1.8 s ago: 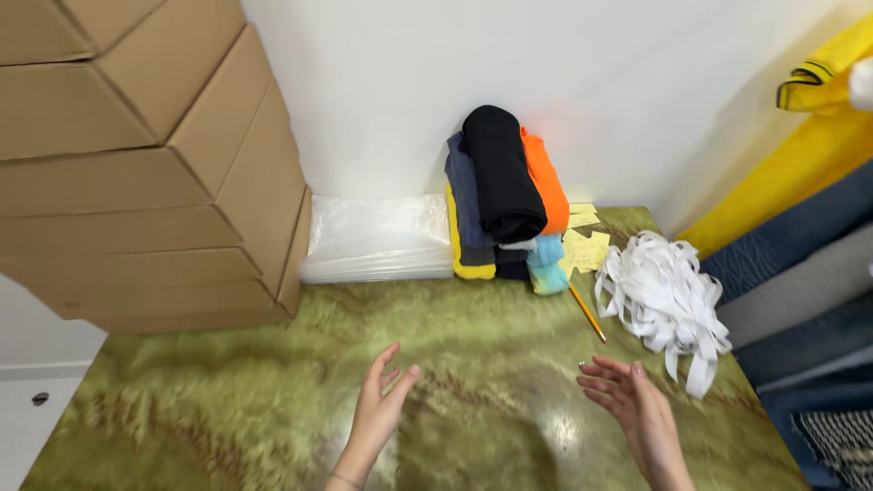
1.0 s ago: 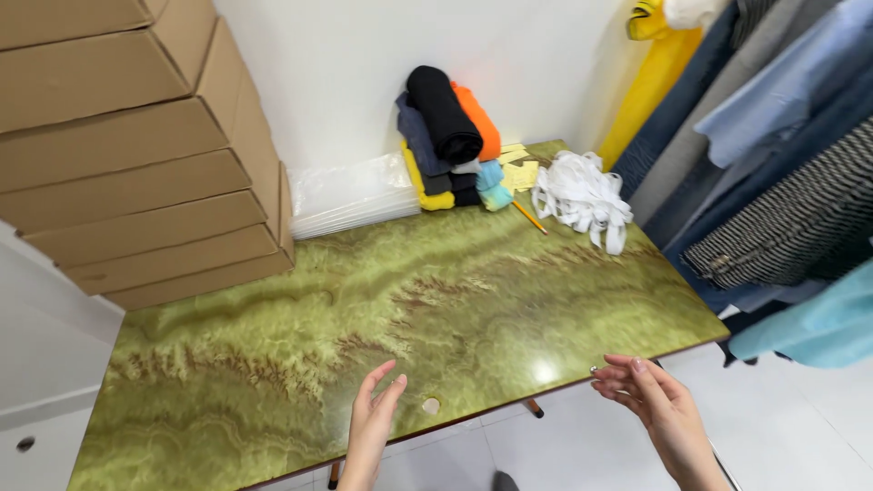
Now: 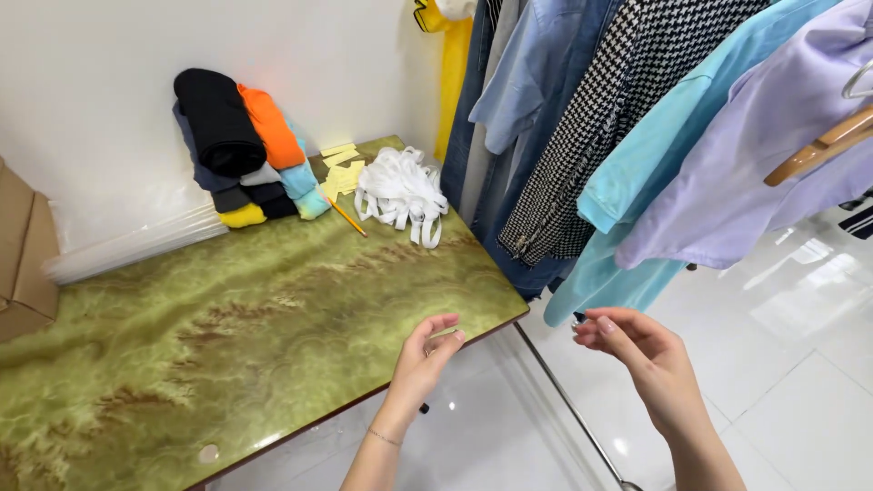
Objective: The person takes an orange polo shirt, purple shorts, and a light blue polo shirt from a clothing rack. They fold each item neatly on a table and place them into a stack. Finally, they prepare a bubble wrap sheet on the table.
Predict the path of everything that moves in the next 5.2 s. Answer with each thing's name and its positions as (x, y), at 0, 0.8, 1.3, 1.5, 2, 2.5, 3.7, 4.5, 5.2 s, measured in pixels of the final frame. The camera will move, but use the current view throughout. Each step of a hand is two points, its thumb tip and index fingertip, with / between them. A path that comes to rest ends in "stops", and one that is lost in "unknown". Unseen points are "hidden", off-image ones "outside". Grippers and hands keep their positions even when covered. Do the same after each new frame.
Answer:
purple shorts: (750, 157) (750, 157) (750, 157) (747, 184) (803, 151) (801, 197) (699, 309) (652, 378) (715, 490)
silver wire hanger: hidden outside outside outside outside outside outside (867, 37) hidden
left hand: (460, 334)/(460, 320) (662, 139)/(669, 123) outside outside (867, 49)/(818, 51) (866, 153)/(824, 151) (774, 194)/(750, 207) (747, 282)/(736, 281) outside/(640, 457)
right hand: (603, 322)/(584, 317) (743, 122)/(751, 76) outside outside outside outside outside (718, 312)/(736, 284) outside/(847, 403)

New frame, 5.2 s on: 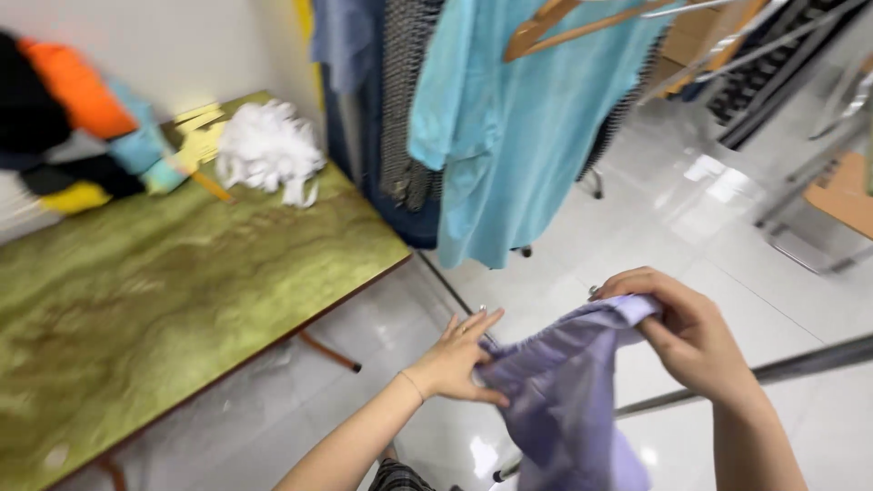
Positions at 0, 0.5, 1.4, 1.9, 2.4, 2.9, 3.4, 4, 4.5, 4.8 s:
purple shorts: (566, 396) (411, 375) (32, 454) (126, 343) (166, 333) (163, 332) (146, 321) (121, 325) (189, 319) (194, 321)
left hand: (506, 407)/(482, 382) (298, 403)/(285, 417) outside outside outside (13, 417)/(22, 415) (39, 409)/(27, 380) outside (55, 321)/(69, 325) (65, 349)/(63, 351)
right hand: (651, 328)/(608, 301) (510, 320)/(478, 305) (147, 274)/(117, 246) (139, 213)/(113, 197) (213, 375)/(199, 345) (209, 330)/(206, 297) (160, 457)/(163, 436) (218, 321)/(217, 321) (255, 288)/(262, 295) (270, 287)/(272, 291)

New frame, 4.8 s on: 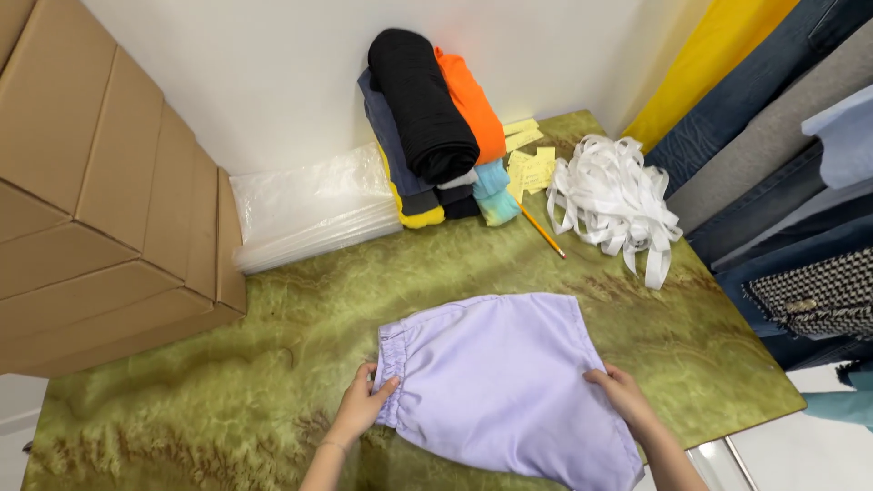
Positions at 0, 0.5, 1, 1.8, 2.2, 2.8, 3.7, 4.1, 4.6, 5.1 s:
purple shorts: (498, 382) (502, 371) (498, 379) (498, 379) (472, 362) (483, 406) (487, 346) (484, 353) (477, 348) (477, 348)
left hand: (397, 379)/(385, 371) (472, 401)/(462, 360) (438, 403)/(431, 358) (430, 378)/(420, 339) (413, 358)/(398, 315) (416, 467)/(422, 435) (492, 456)/(505, 410) (461, 451)/(478, 437) (449, 405)/(442, 367) (437, 401)/(436, 355)
right hand: (588, 375)/(581, 375) (483, 393)/(497, 358) (634, 448)/(648, 421) (554, 325)/(558, 296) outside/(498, 454) outside (537, 404)/(532, 394) (493, 444)/(482, 398) (473, 462)/(455, 432) (489, 483)/(456, 435)

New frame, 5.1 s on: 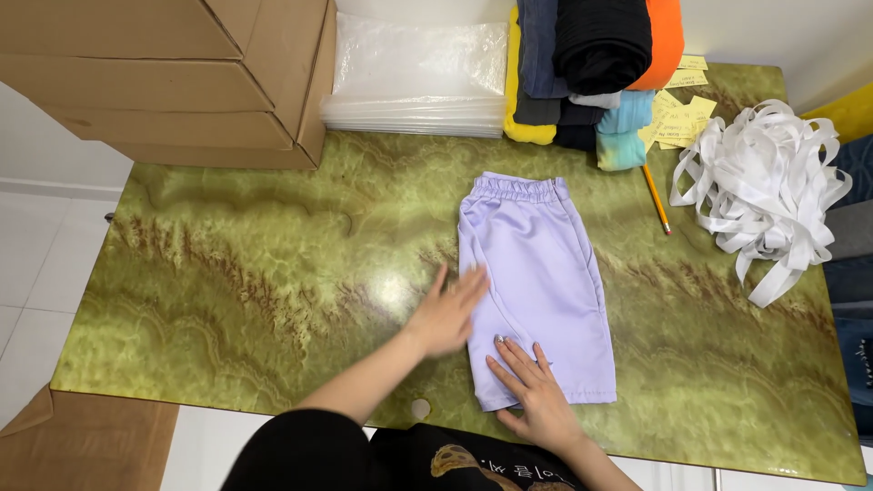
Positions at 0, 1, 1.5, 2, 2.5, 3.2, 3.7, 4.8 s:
purple shorts: (536, 289) (534, 284) (526, 278) (517, 285) (514, 283) (505, 252) (507, 248) (498, 260)
left hand: (477, 322)/(492, 279) (477, 346)/(490, 344) (476, 336)/(455, 346) (513, 361)/(489, 308) (478, 338)/(469, 316) (481, 311)/(492, 298) (464, 272)/(456, 276) (467, 279)/(454, 272)
right hand: (498, 412)/(486, 359) (550, 417)/(552, 367) (584, 347)/(584, 355) (561, 340)/(574, 341) (564, 342)/(578, 323) (554, 344)/(544, 311) (561, 276)/(569, 277) (550, 308)/(552, 289)

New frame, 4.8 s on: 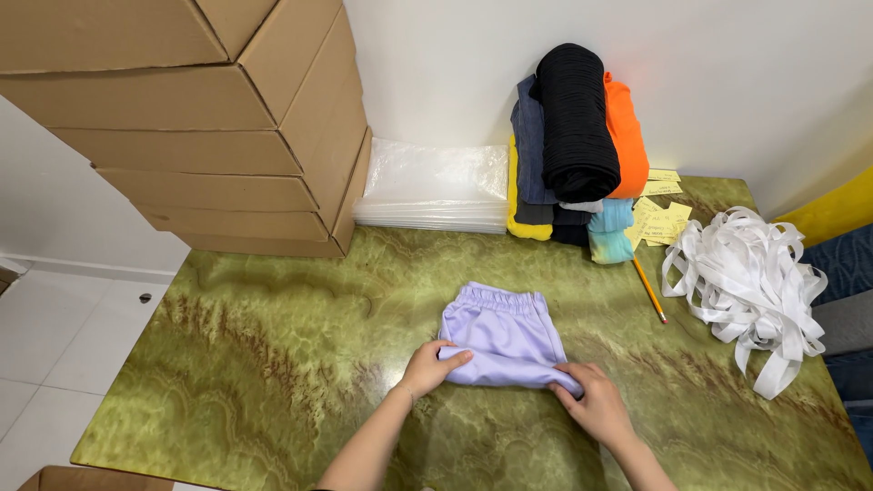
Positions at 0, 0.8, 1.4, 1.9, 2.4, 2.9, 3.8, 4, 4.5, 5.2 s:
purple shorts: (502, 338) (496, 372) (498, 369) (505, 366) (496, 360) (487, 367) (698, 187) (679, 91) (620, 102) (613, 112)
left hand: (472, 354)/(461, 349) (458, 380)/(443, 365) (463, 391)/(479, 368) (475, 335)/(444, 310) (503, 354)/(501, 342) (485, 372)/(465, 358) (576, 274)/(576, 263) (571, 207)/(570, 193) (569, 164)/(552, 140) (475, 243)/(469, 234)
right hand: (553, 387)/(554, 368) (540, 382)/(556, 387) (515, 424)/(520, 382) (525, 363)/(550, 363) (516, 357)/(518, 343) (492, 372)/(508, 360) (715, 203)/(705, 210) (694, 107)/(685, 115) (631, 103)/(634, 102) (658, 216)/(647, 231)

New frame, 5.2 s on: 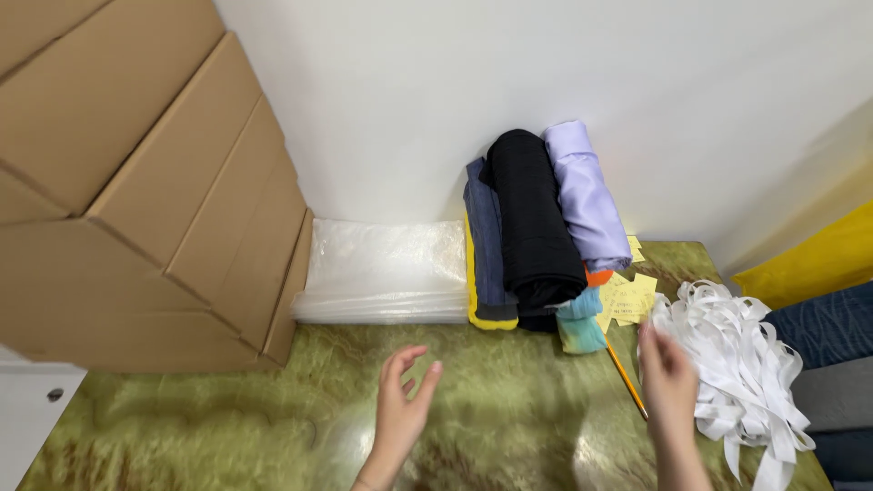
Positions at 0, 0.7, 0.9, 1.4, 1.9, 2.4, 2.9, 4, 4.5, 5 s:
left hand: (437, 367)/(430, 351) (354, 487)/(351, 468) outside/(310, 490) outside outside unknown
right hand: (644, 328)/(633, 342) outside outside outside unknown

